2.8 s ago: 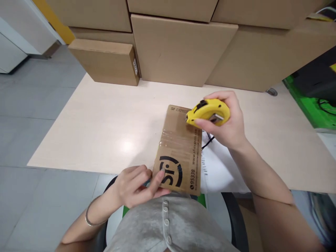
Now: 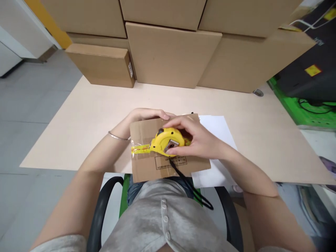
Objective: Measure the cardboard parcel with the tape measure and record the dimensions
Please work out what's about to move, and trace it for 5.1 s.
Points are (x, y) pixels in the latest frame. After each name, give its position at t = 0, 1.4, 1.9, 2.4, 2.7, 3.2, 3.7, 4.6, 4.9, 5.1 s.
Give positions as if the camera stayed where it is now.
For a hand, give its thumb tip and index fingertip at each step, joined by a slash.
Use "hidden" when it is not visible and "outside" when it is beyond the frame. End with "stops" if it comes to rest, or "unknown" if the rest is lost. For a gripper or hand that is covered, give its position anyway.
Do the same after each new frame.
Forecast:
black pen: (197, 130) (197, 130) (206, 106) (210, 103) (212, 105) (210, 105) (210, 106) (210, 108) stops
right hand: (165, 153)/(163, 130) (193, 124)/(199, 129) (196, 106)/(202, 111) (194, 112)/(202, 114) (193, 117)/(203, 117) (193, 119)/(201, 118) stops

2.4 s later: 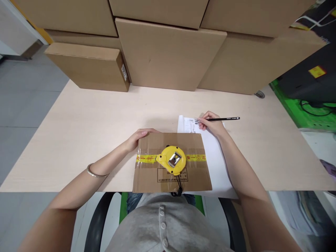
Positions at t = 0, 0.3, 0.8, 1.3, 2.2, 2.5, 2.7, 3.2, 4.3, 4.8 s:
black pen: (218, 119) (220, 120) (217, 120) (217, 119) (216, 119) (217, 118) (217, 120) (218, 120) (217, 117) (197, 122)
right hand: (195, 119)/(204, 120) (194, 124)/(204, 123) (194, 126)/(202, 125) (195, 126)/(202, 125) (195, 126)/(202, 125) (195, 125)/(202, 125) (195, 125)/(202, 125) (193, 125)/(202, 125) (194, 123)/(203, 126) (196, 130)/(208, 137)

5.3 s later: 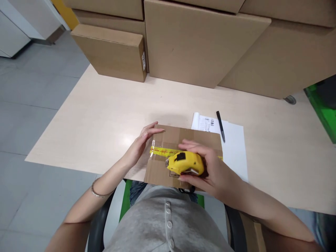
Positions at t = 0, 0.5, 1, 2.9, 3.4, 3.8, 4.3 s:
SF Express cardboard parcel: (184, 157) (185, 160) (185, 157) (188, 157) (197, 145) (201, 156) (198, 161)
yellow tape measure: (185, 164) (165, 149) (243, 158) (243, 153) (271, 168) (273, 154) (174, 138)
left hand: (146, 131)/(160, 131) (151, 141)/(162, 132) (154, 144)/(162, 132) (152, 137)/(166, 134) (160, 163)/(155, 116) (132, 160)/(155, 115) (152, 138)/(162, 127)
right hand: (180, 174)/(179, 148) (162, 156)/(150, 140) (238, 167)/(239, 149) (244, 147)/(231, 147) (267, 162)/(256, 152) (245, 159)/(271, 140) (168, 148)/(163, 135)

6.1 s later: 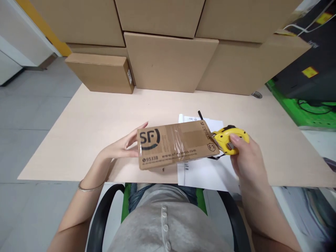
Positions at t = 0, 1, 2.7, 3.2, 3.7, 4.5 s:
SF Express cardboard parcel: (177, 144) (177, 142) (177, 142) (172, 143) (172, 147) (172, 151)
yellow tape measure: hidden (188, 92) (202, 100) (238, 103) (213, 142) (175, 145)
left hand: (138, 159)/(145, 122) (151, 133)/(147, 101) (154, 197)/(142, 134) (127, 147)/(123, 125) unknown

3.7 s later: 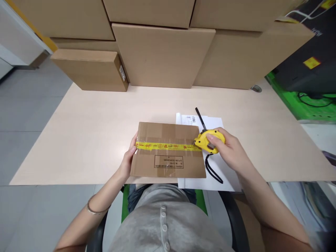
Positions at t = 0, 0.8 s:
yellow tape measure: (210, 141) (171, 145)
black pen: (201, 120) (195, 110)
right hand: (205, 133)/(208, 139) (186, 114)/(190, 115)

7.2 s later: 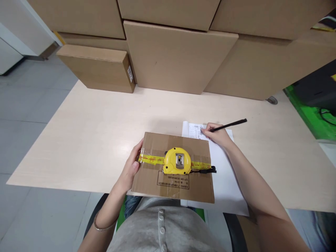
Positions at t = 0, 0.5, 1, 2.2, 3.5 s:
yellow tape measure: (177, 161) (177, 161) (177, 161) (177, 159) (234, 164)
black pen: (225, 126) (224, 128) (224, 122) (201, 132) (201, 132)
right hand: (201, 130)/(208, 134) (199, 130)/(206, 134) (201, 128)/(210, 134) (161, 177)/(166, 153) (231, 177)/(232, 162)

